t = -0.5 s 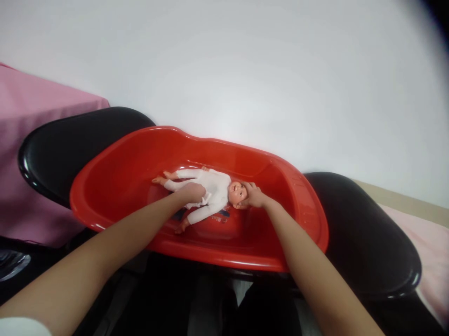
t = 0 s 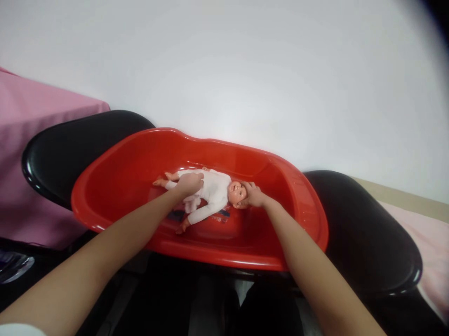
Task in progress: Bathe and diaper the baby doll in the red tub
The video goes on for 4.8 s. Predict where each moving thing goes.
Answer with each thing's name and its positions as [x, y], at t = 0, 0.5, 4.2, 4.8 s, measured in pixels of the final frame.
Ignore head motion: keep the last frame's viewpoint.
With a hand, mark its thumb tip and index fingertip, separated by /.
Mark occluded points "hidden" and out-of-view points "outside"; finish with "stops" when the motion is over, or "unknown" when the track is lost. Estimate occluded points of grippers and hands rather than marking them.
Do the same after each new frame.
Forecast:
white patterned washcloth: hidden [218, 194] [203, 195] [188, 190]

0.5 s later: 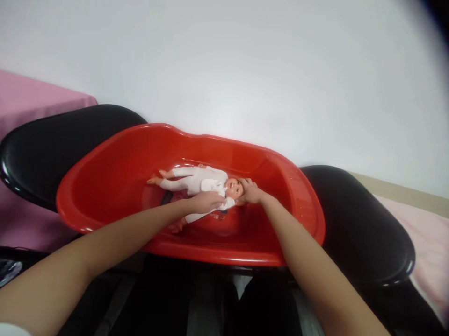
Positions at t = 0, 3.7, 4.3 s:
white patterned washcloth: [215, 191] [199, 193] [185, 188]
left hand: [221, 205]/[222, 209] [208, 187]/[212, 176] [188, 184]/[195, 172]

